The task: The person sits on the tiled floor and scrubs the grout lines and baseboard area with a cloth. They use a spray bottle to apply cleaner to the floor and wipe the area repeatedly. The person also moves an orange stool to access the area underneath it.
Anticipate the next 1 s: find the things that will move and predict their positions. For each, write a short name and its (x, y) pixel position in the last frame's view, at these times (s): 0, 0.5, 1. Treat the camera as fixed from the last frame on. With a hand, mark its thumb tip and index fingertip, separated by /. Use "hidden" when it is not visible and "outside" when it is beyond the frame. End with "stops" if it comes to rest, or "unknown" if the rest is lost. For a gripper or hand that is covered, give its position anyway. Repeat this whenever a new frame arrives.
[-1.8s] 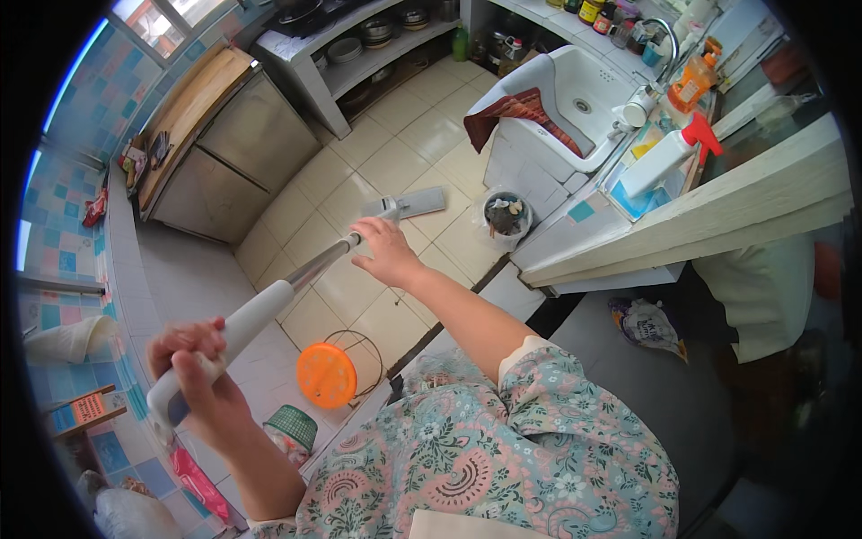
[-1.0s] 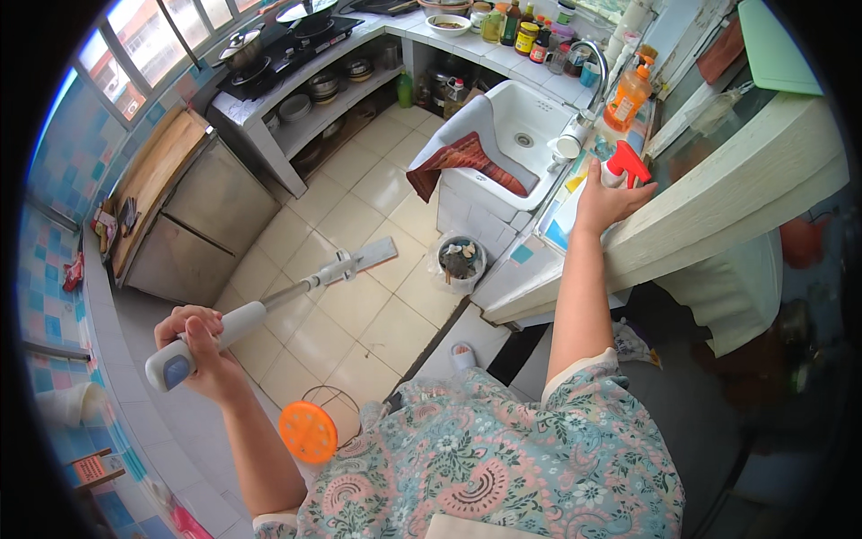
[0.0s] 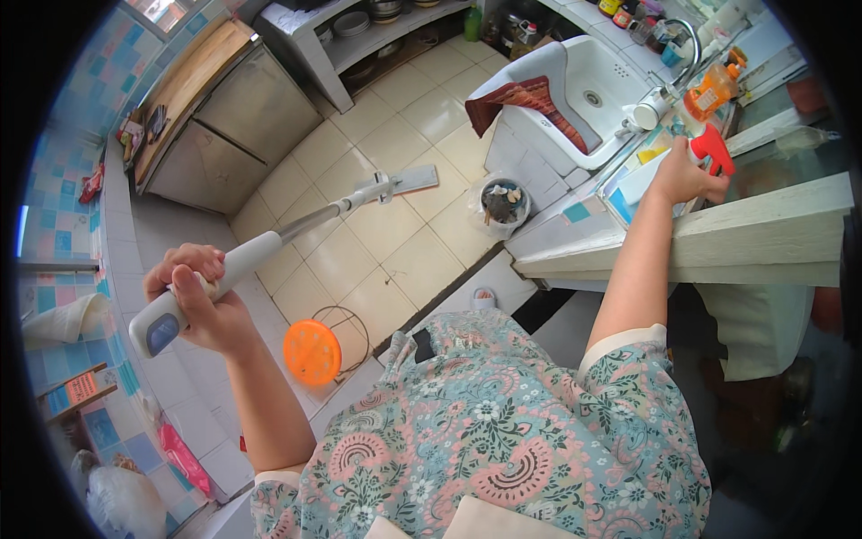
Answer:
gray flat mop: (321, 217) (313, 198) (254, 205)
white spray bottle with red trigger: (660, 172) (675, 162) (503, 226)
left hand: (180, 268)/(187, 270) (269, 190)/(257, 199) (285, 172)/(283, 178)
right hand: (683, 135)/(721, 165) (685, 123)/(721, 155) (550, 199)/(560, 154)

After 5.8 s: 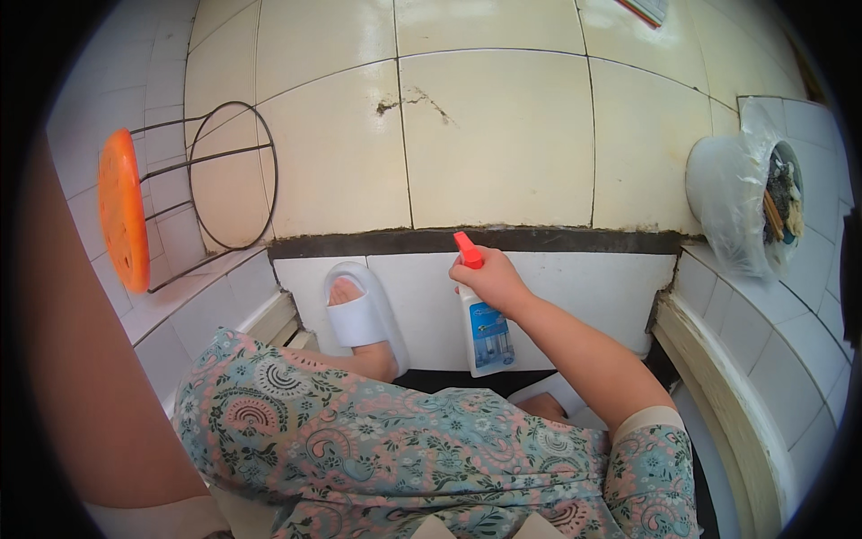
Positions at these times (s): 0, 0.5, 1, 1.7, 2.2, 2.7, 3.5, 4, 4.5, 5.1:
gray flat mop: hidden hidden hidden hidden hidden (192, 74) (298, 31) (226, 102) (177, 222) (177, 222)
white spray bottle with red trigger: (483, 317) (479, 315) (522, 279) (656, 142) (644, 112) (654, 106) stops
small trash bin with plastic liner: (748, 205) (748, 205) (748, 205) (748, 205) (748, 205) (753, 194) (746, 102) stops
small crumpled white cloth: hidden hidden hidden hidden outside outside outside (445, 46) (457, 150) (489, 180)
right hand: (458, 273)/(463, 274) (447, 277)/(454, 276) (504, 230)/(510, 227) (671, 99)/(681, 83) (641, 87)/(675, 80) (728, 221)/(715, 231) (690, 163)/(696, 174) (480, 155)/(471, 142) (501, 139)/(468, 118) (520, 176)/(511, 170)

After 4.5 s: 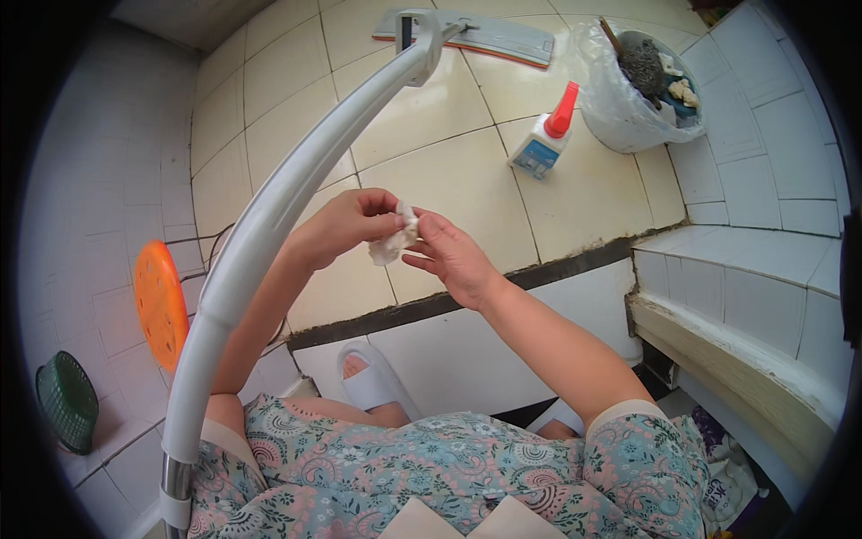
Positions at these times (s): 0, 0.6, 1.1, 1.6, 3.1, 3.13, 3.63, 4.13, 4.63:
small crumpled white cloth: (396, 234) (436, 251) (417, 249) (442, 260) (437, 260) (433, 259) (445, 264) (486, 296) (624, 226)
left hand: (401, 222)/(400, 223) (412, 242)/(409, 237) (406, 236)/(404, 237) (413, 261)/(416, 262) (427, 245)/(423, 237) (425, 242)/(421, 235) (428, 287)/(444, 270) (408, 287)/(416, 275) (406, 279)/(415, 270)
right hand: (418, 219)/(402, 211) (461, 241)/(454, 239) (440, 262)/(438, 252) (472, 219)/(463, 229) (436, 268)/(437, 248) (437, 268)/(437, 253) (455, 246)/(444, 244) (494, 300)/(488, 289) (628, 232)/(623, 222)

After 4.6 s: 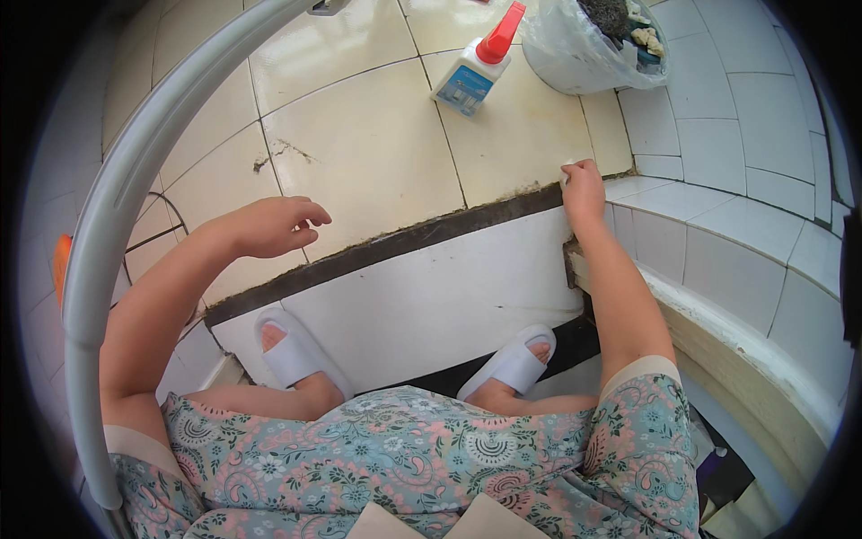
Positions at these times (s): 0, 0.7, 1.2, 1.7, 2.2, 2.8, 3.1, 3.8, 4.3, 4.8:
small crumpled white cloth: (566, 171) (500, 199) (525, 187) (532, 185) (534, 186) (536, 187) (532, 186) (464, 203) (497, 199) (503, 194)
left hand: (312, 235)/(323, 223) (319, 229)/(329, 218) (310, 237)/(320, 227) (311, 234)/(320, 224) (310, 234)/(321, 225) (313, 232)/(323, 224) (313, 232)/(323, 225) (324, 226)/(338, 218) (331, 235)/(343, 228) (336, 226)/(346, 221)
right hand: (570, 178)/(565, 167) (510, 199)/(506, 201) (530, 189)/(526, 186) (537, 185)/(536, 181) (536, 184)/(541, 181) (540, 184)/(543, 179) (528, 185)/(534, 182) (473, 201)/(479, 202) (500, 198)/(506, 199) (512, 190)/(516, 191)

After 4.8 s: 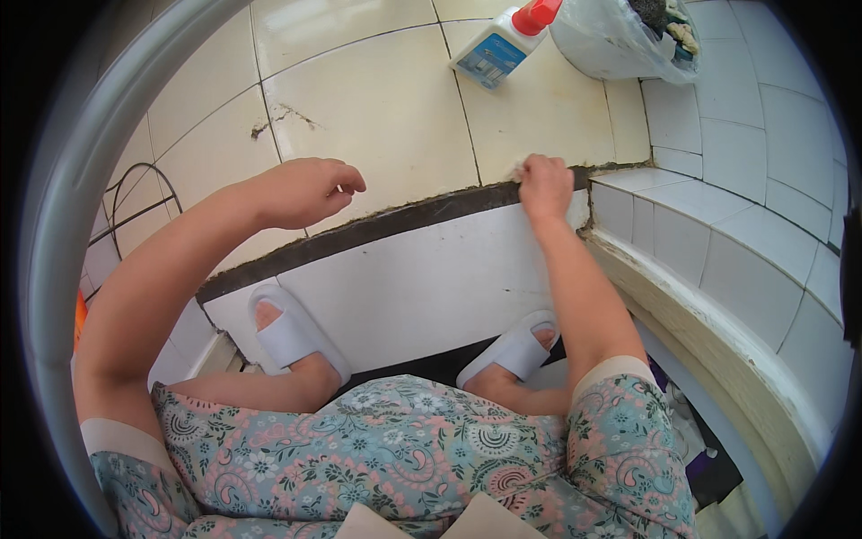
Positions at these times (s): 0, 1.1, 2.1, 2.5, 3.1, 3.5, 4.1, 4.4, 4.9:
small crumpled white cloth: (519, 174) (558, 169) (572, 156) (554, 162) (523, 172) (550, 170) (524, 161) (507, 135) (534, 142)
left hand: (342, 197)/(353, 192) (364, 219)/(371, 216) (366, 216)/(372, 214) (349, 222)/(357, 220) (369, 219)/(376, 217) (350, 217)/(357, 213) (353, 224)/(360, 221) (339, 234)/(346, 230) (342, 226)/(348, 223)
right hand: (528, 171)/(532, 172) (560, 171)/(567, 170) (578, 157)/(580, 156) (608, 143)/(609, 144) (522, 174)/(531, 170) (546, 169)/(556, 167) (524, 160)/(532, 158) (509, 132)/(512, 128) (530, 138)/(538, 138)

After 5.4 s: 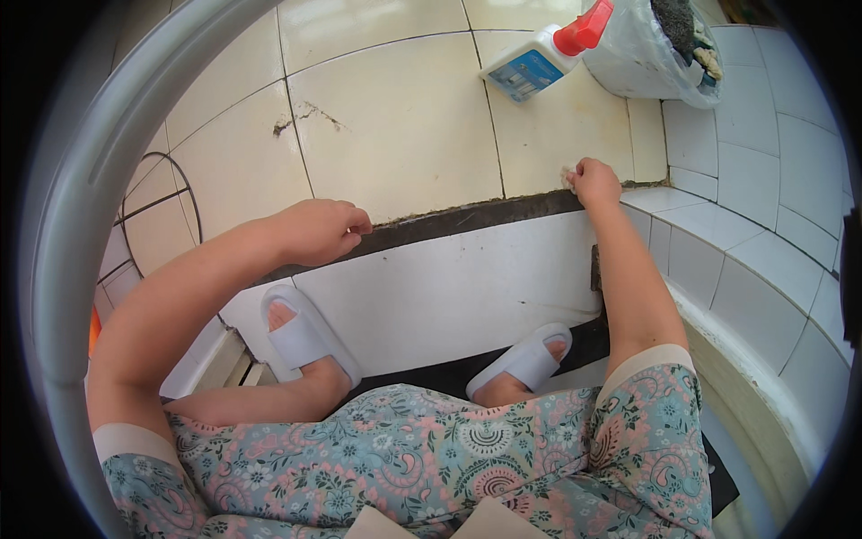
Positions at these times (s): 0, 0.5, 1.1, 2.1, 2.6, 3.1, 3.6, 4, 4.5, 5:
gray flat mop: (78, 216) (78, 216) (78, 216) (78, 216) (78, 216) (44, 212) hidden hidden hidden hidden
small crumpled white cloth: (568, 177) (478, 194) (438, 208) (421, 207) (423, 205) (425, 204) (427, 202) (423, 204) (421, 204) (432, 205)
left hand: (355, 237)/(361, 232) (372, 223)/(380, 218) (364, 224)/(372, 220) (385, 217)/(398, 210) (422, 216)/(434, 215) (432, 210)/(443, 200) (402, 218)/(418, 218) (402, 215)/(415, 218) (393, 218)/(412, 219) (394, 224)/(422, 212)
right hand: (566, 173)/(577, 172) (486, 193)/(492, 194) (454, 204)/(450, 206) (496, 188)/(474, 180) (380, 171)/(412, 115) unknown

